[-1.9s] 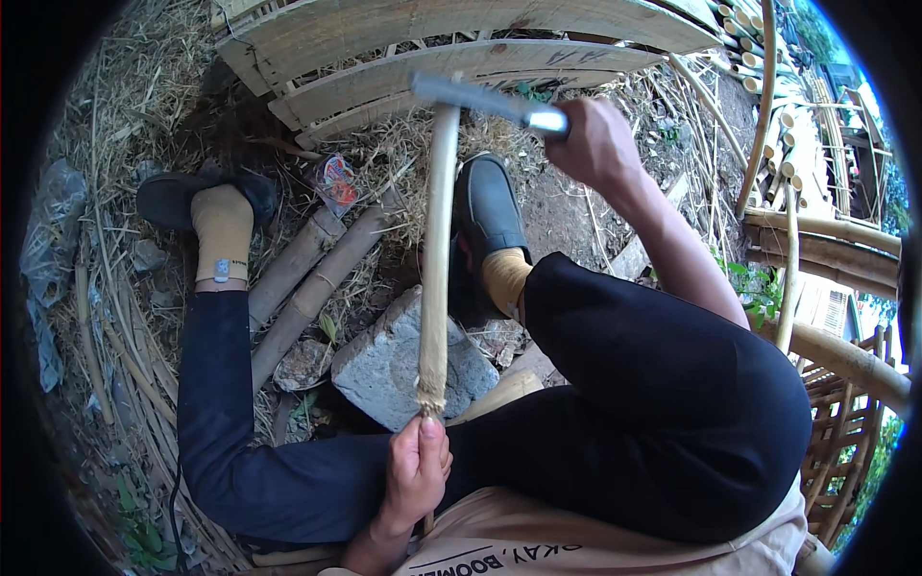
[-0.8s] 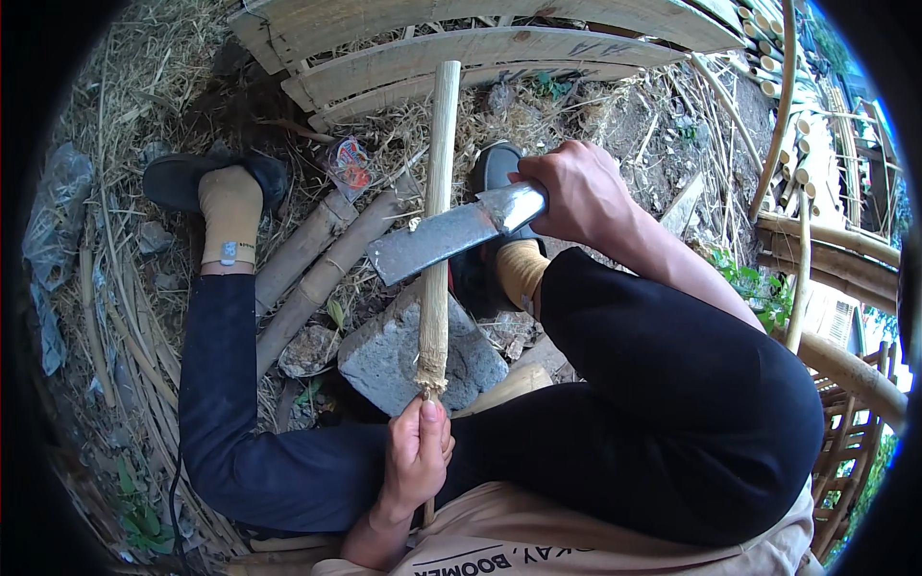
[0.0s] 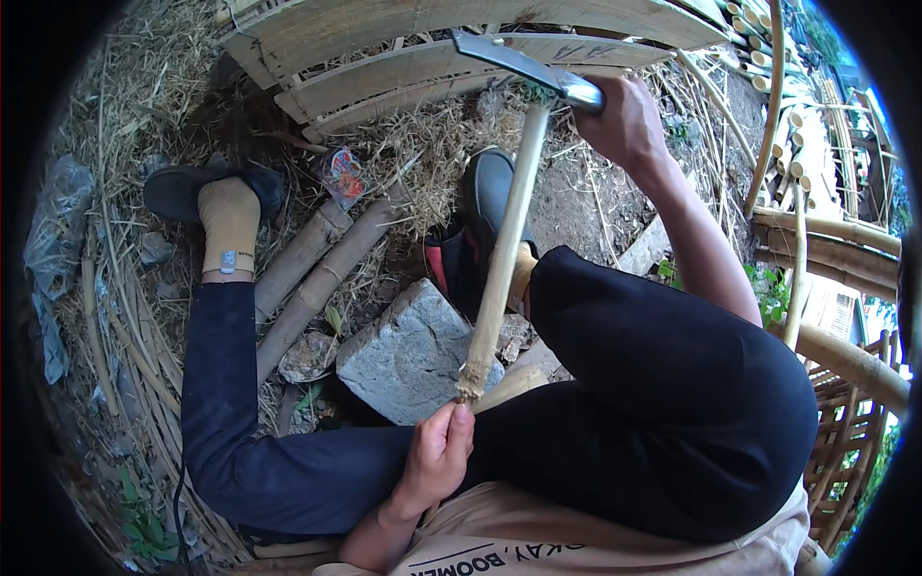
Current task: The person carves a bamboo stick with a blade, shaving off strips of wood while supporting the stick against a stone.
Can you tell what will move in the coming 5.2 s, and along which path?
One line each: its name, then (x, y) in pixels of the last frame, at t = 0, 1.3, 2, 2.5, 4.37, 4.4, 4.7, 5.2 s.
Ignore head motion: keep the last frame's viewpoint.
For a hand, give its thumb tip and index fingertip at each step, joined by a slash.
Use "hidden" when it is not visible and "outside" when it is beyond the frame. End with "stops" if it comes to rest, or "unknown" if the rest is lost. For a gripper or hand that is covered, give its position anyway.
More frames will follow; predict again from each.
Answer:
pale bamboo stick: (496, 295) (438, 284) (429, 282) (385, 288) (414, 287) (412, 288) (415, 294) (417, 277)
broad steel machete: (533, 71) (453, 150) (475, 173) (465, 229) (457, 247) (453, 247) (454, 253) (454, 178)
left hand: (460, 412)/(463, 435) (433, 402)/(442, 429) (424, 391)/(433, 422) (389, 385)/(406, 415) (414, 387)/(423, 412) (412, 387)/(423, 413) (412, 388)/(431, 417) (415, 390)/(431, 423)
right hand: (580, 108)/(572, 94) (531, 158)/(534, 145) (554, 174)/(550, 164) (543, 197)/(541, 186) (524, 229)/(514, 213) (522, 231)/(511, 214) (519, 231)/(508, 215) (525, 176)/(523, 167)

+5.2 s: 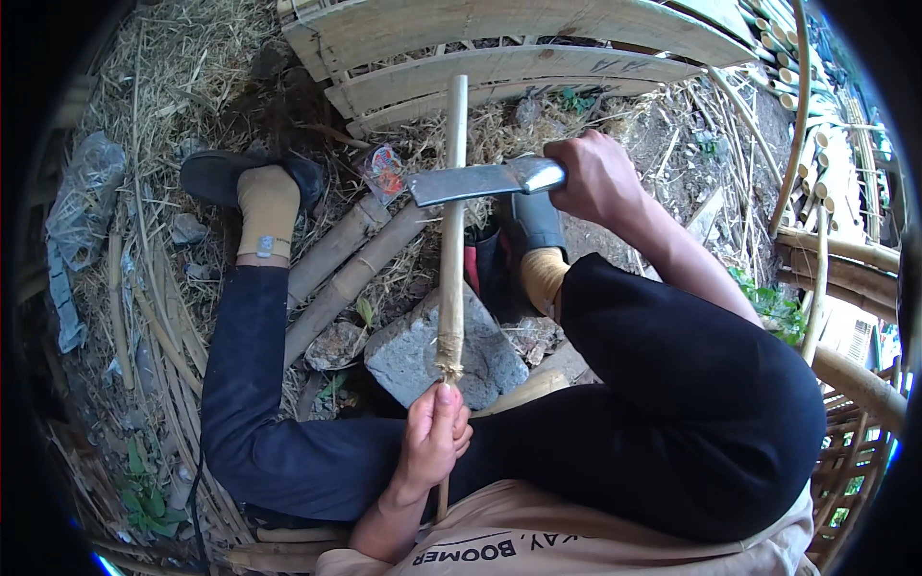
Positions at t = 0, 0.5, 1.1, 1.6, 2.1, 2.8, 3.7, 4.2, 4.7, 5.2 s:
pale bamboo stick: (452, 274) (458, 278) (452, 270) (435, 279) (455, 277) (457, 275) (465, 280) (473, 287) (463, 274) (425, 249)
broad steel machete: (491, 180) (511, 145) (498, 148) (474, 148) (506, 159) (518, 138) (528, 152) (520, 154) (496, 169) (449, 133)
left hand: (444, 383)/(456, 416) (445, 383)/(455, 416) (443, 385)/(451, 418) (432, 383)/(441, 418) (443, 389)/(450, 424) (444, 390)/(453, 425) (452, 397)/(457, 430) (457, 399)/(463, 432) (448, 383)/(460, 415) (421, 347)/(434, 383)
right hand: (560, 182)/(558, 173) (575, 157)/(575, 146) (561, 168)/(563, 163) (555, 162)/(557, 158) (570, 175)/(571, 168) (581, 159)/(585, 150) (583, 168)/(583, 162) (577, 165)/(578, 159) (559, 172)/(564, 163) (520, 139)/(524, 129)

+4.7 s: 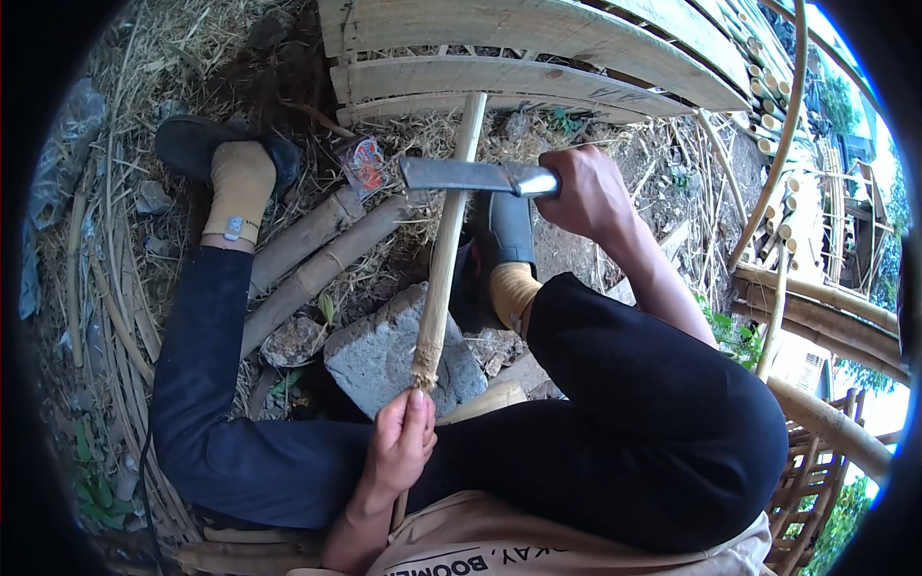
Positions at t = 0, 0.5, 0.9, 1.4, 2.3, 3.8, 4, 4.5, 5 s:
pale bamboo stick: (441, 279) (406, 249) (408, 251) (405, 252) (440, 266) (436, 279) (432, 276) (451, 287) (442, 282)
broad steel machete: (486, 177) (444, 134) (452, 125) (447, 112) (497, 135) (496, 151) (496, 150) (525, 159) (517, 158)
left hand: (417, 390)/(427, 423) (391, 351)/(402, 389) (393, 355)/(401, 395) (392, 353)/(400, 394) (417, 381)/(422, 417) (419, 387)/(422, 422) (416, 390)/(420, 426) stops
right hand: (548, 189)/(553, 181) (515, 151)/(520, 142) (519, 148)/(521, 139) (510, 138)/(513, 128) (543, 168)/(542, 163) (560, 175)/(563, 169) (560, 179)/(561, 171) (576, 183)/(579, 179) (572, 188)/(576, 183)

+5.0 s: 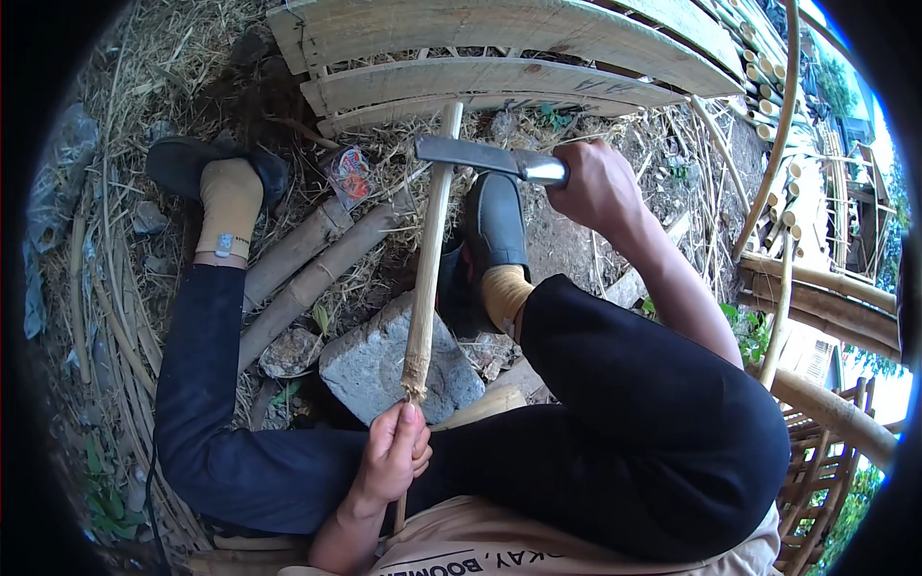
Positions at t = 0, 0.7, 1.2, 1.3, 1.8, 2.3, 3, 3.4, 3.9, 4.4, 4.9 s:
pale bamboo stick: (425, 291) (436, 293) (435, 301) (449, 292) (442, 298) (429, 295) (438, 303) (440, 315) (456, 305) (455, 311) (468, 304)
broad steel machete: (496, 160) (486, 189) (497, 167) (495, 205) (485, 191) (462, 211) (478, 186) (501, 160) (518, 168) (511, 170) (514, 187)
left hand: (408, 406)/(414, 441) (415, 411)/(419, 444) (418, 412)/(421, 442) (421, 412)/(424, 444) (418, 415)/(423, 447) (412, 407)/(417, 441) (424, 406)/(428, 441) (425, 407)/(429, 440) (431, 413)/(435, 447) stops
right hand: (554, 187)/(558, 180) (551, 194)/(554, 190) (562, 188)/(561, 180) (556, 199)/(558, 192) (547, 199)/(550, 189) (523, 209)/(521, 197) (535, 200)/(538, 194) (555, 193)/(556, 188) (569, 200)/(568, 194) stops

